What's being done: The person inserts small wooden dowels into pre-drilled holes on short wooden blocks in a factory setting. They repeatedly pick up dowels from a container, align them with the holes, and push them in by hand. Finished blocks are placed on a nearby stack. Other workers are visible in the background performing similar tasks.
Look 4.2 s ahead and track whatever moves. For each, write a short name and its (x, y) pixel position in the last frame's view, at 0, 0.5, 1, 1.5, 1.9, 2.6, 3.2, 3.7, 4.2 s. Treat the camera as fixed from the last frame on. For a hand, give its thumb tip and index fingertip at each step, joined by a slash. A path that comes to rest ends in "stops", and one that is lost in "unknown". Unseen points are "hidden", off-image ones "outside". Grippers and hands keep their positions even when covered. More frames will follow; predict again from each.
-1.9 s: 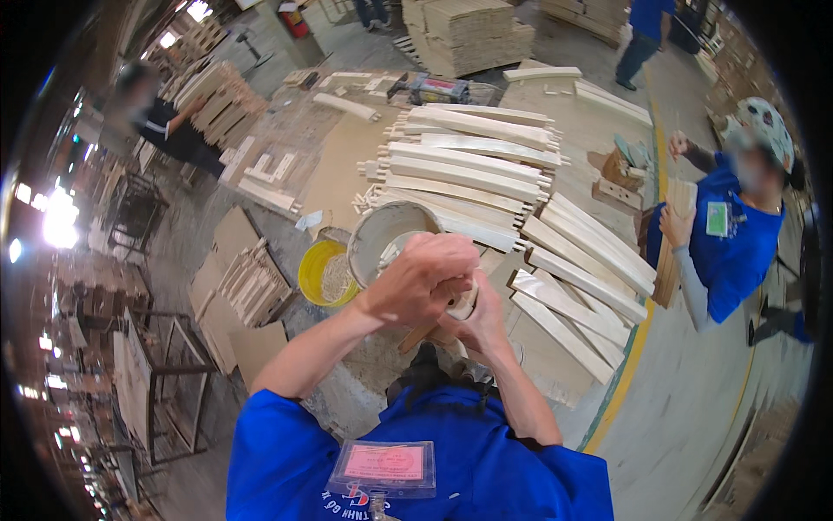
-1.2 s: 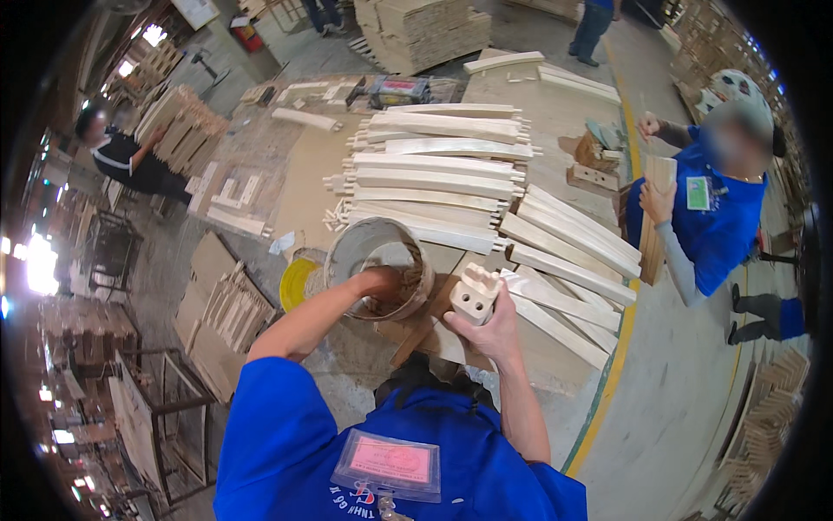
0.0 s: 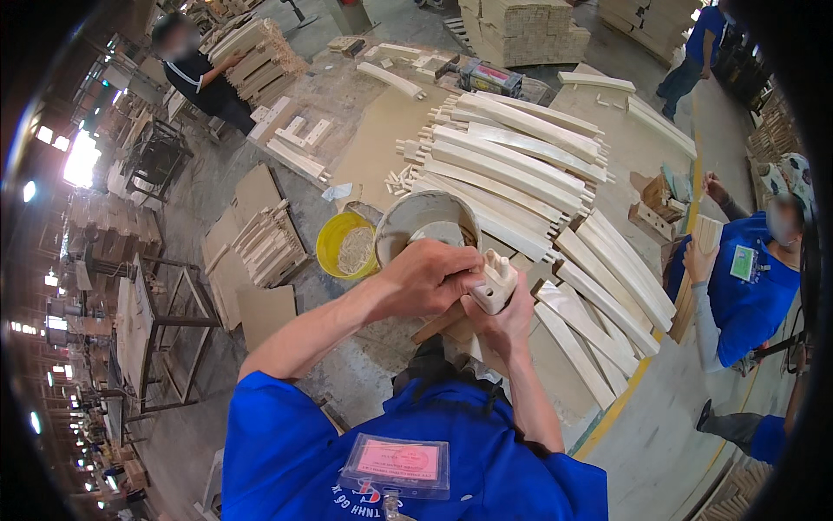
pair of curved pale wooden blocks: (493, 287) (516, 288) (500, 281) (483, 279) (498, 286) (595, 352) (562, 346) (634, 390) (531, 329)
brown wooden striking stick: (439, 323) (439, 323) (439, 323) (439, 323) (439, 323) (481, 304) (543, 300) (479, 317) hidden
left hand: (477, 284)/(476, 275) (423, 264)/(421, 257) (469, 274)/(472, 261) (480, 291)/(475, 279) (491, 305)/(498, 276) (456, 333)/(455, 320) (420, 308)/(424, 286) (453, 344)/(450, 310) (525, 361)/(521, 286)
right hand: (466, 300)/(496, 265) (483, 299)/(520, 274) (472, 290)/(508, 263) (461, 296)/(493, 262) (465, 296)/(499, 265) (571, 357)/(603, 318) (532, 360)/(563, 317) (676, 404)/(678, 366) (611, 364)/(578, 329)

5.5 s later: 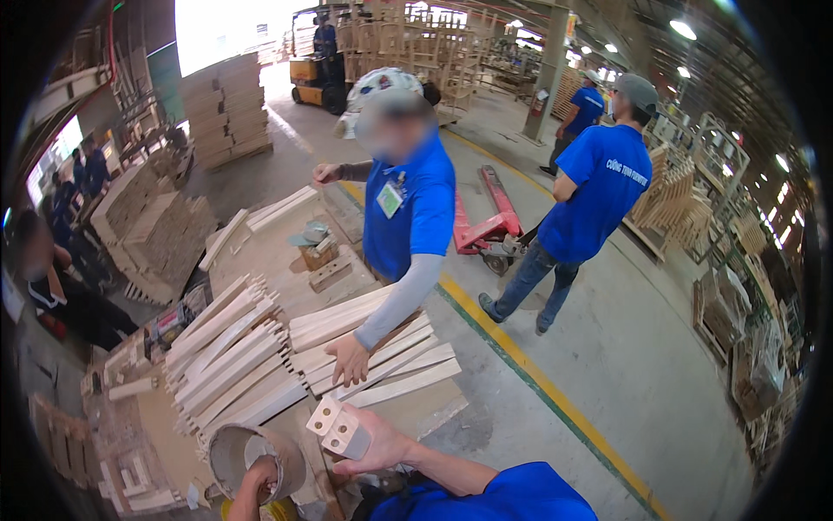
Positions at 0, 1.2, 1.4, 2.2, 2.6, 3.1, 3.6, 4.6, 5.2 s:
pair of curved pale wooden blocks: (341, 432) (340, 458) (335, 427) (319, 440) (315, 449) (302, 406) (307, 409) (303, 431) (262, 427)
small wooden dowel: hidden (299, 456) (313, 412) (290, 428) (288, 441) (276, 382) (282, 388) (277, 415) (234, 402)
small wooden dowel: hidden hidden hidden (279, 448) (270, 457) (273, 394) (277, 400) (274, 426) (232, 413)
small wooden dowel: hidden hidden hidden hidden hidden hidden (245, 435) (266, 440) (221, 429)
left hand: (283, 479)/(284, 477) (298, 453)/(293, 446) (250, 433)/(253, 432) (270, 446)/(271, 445) (276, 454)/(277, 455) (264, 447)/(263, 449) (252, 438)/(250, 436) (274, 444)/(274, 444) (227, 436)/(227, 433)
right hand: (338, 469)/(327, 422) (350, 473)/(310, 445) (341, 457)/(313, 424) (336, 463)/(297, 431) (330, 463)/(293, 430) (309, 436)/(288, 403) (312, 434)/(295, 394) (310, 451)/(287, 405) (265, 449)/(247, 407)

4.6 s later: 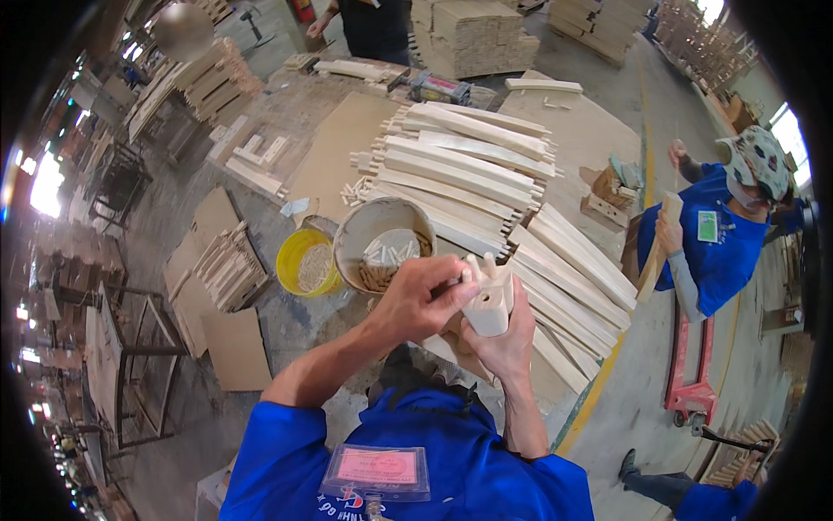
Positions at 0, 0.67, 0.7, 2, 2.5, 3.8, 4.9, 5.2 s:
pair of curved pale wooden blocks: (488, 302) (468, 260) (472, 257) (474, 298) (476, 293) (527, 299) (474, 147) (450, 192)
brown wooden striking stick: (401, 333) (401, 333) (401, 333) (401, 333) hidden (419, 239) (271, 216) (274, 263)
small wooden dowel: (489, 264) (470, 209) (475, 207) hidden hidden hidden hidden hidden
small wooden dowel: (474, 267) (455, 212) (459, 209) hidden hidden hidden hidden hidden
small wooden dowel: (466, 276) (436, 215) (443, 215) hidden hidden hidden hidden hidden
left hand: (468, 289)/(466, 287) (436, 227)/(436, 224) (437, 226)/(438, 223) (471, 283)/(471, 269) (473, 276)/(471, 264) (407, 288)/(413, 254) (288, 258)/(277, 255) (282, 307)/(268, 299)
right hand: (468, 319)/(507, 271) (440, 269)/(474, 227) (441, 268)/(475, 226) (459, 322)/(486, 269) (466, 313)/(500, 267) (506, 326)/(525, 271) (426, 159)/(424, 116) (436, 145)/(444, 107)

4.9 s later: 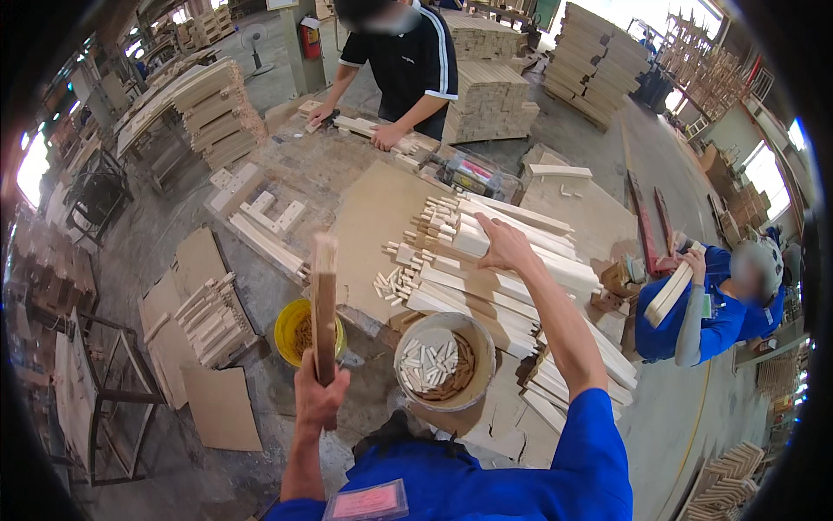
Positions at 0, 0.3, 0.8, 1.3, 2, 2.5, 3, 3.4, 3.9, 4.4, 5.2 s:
pair of curved pale wooden blocks: (527, 258) (498, 300) stops
brown wooden striking stick: (324, 326) (320, 370) (461, 403) (471, 442) stops
pair of curved pale wooden blocks: hidden hidden (576, 395) (573, 397) (601, 426) (557, 422) (539, 426) (534, 424) (547, 416) (535, 415) (532, 423)
small wooden dowel: hidden hidden hidden hidden hidden hidden (548, 413) (543, 406) (539, 400) (527, 399) hidden
small wooden dowel: hidden hidden hidden hidden hidden hidden hidden hidden hidden (535, 365) (567, 417)
left hand: (344, 372)/(328, 365) (329, 414)/(311, 404) (444, 432)/(438, 407) (469, 398)/(469, 380) (414, 369)/(410, 366) (422, 348)/(420, 345) (555, 419)/(553, 416) (539, 431)/(545, 422) (440, 355)/(432, 349) (532, 371)/(535, 362) (554, 418)/(563, 411)
right hand: (479, 265)/(479, 216) (485, 247)/(495, 207) (562, 406)/(569, 383) (559, 399)/(570, 382) (573, 450)/(584, 409) (526, 439)/(550, 396) (511, 444)/(531, 404) (502, 439)/(520, 402) (519, 437)/(535, 398) (509, 434)/(530, 396) (508, 436)/(521, 400)

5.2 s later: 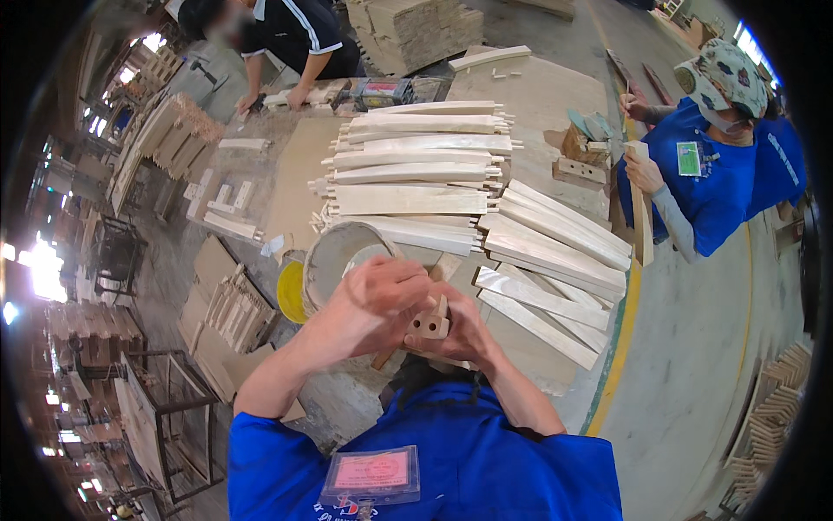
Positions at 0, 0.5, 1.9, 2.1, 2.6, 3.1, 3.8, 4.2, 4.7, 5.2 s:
pair of curved pale wooden blocks: (429, 322) (436, 316) (431, 304) (434, 306) (419, 298) (412, 295) (423, 295) (466, 294) (458, 283) (418, 278)
small wooden dowel: (441, 306) hidden (436, 282) (440, 285) (423, 272) (427, 273) (432, 273) hidden hidden hidden
small wooden dowel: hidden hidden hidden hidden (373, 286) (380, 287) (392, 282) hidden hidden hidden
left hand: (422, 308)/(427, 298) (413, 310)/(429, 290) (379, 298)/(381, 295) (371, 290)/(371, 289) (391, 295)/(386, 273) (388, 291)/(383, 282) (401, 289)/(396, 280) (377, 278)/(378, 272) (376, 275)/(378, 268) (382, 302)/(387, 287)
right hand: (411, 341)/(417, 296) (403, 334)/(415, 289) (412, 331)/(432, 281) (414, 330)/(435, 283) (399, 323)/(419, 274) (389, 314)/(410, 273) (396, 309)/(417, 272) (423, 308)/(453, 275) (421, 298)/(449, 264) (390, 296)/(418, 253)

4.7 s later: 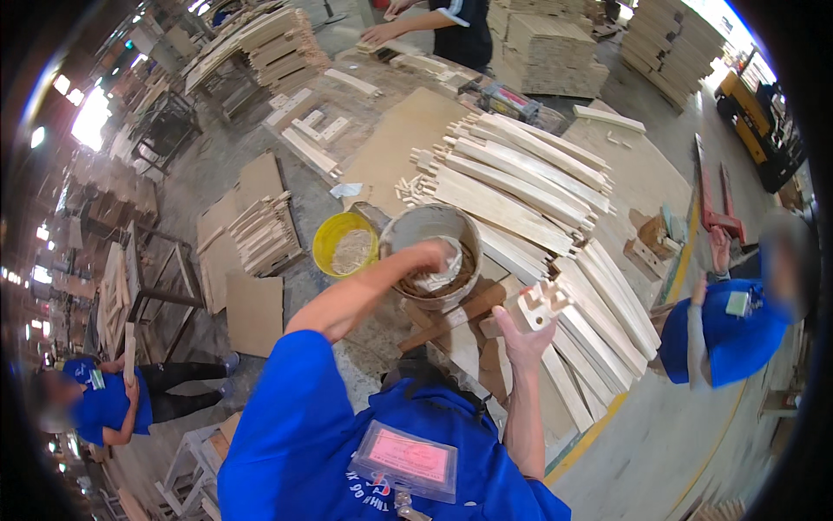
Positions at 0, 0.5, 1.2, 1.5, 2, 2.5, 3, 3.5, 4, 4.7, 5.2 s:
pair of curved pale wooden blocks: (534, 310) (506, 290) (540, 300) (537, 301) (516, 294) (524, 309) (521, 303) (516, 307) (517, 282) (492, 291) (487, 286)
small wooden dowel: hidden hidden hidden hidden hidden hidden (460, 252) (453, 255) (493, 269) (479, 277) (472, 281)
left hand: (444, 267)/(446, 261) (492, 298)/(505, 287) (438, 212)/(438, 216) (407, 175)/(407, 175) (428, 282)/(432, 275) (439, 279)/(440, 278) (453, 257)/(461, 250) (459, 255)/(459, 249) (496, 278)/(496, 265) (482, 299)/(480, 289) (479, 287)/(473, 283)
right hand: (497, 308)/(531, 290) (474, 293)/(516, 268) (510, 293)/(548, 277) (505, 300)/(541, 279) (502, 287)/(545, 264) (512, 300)/(552, 278) (508, 289)/(552, 264) (513, 289)/(539, 267) (479, 291)/(514, 269) (466, 298)/(499, 272) (462, 291)/(496, 270)

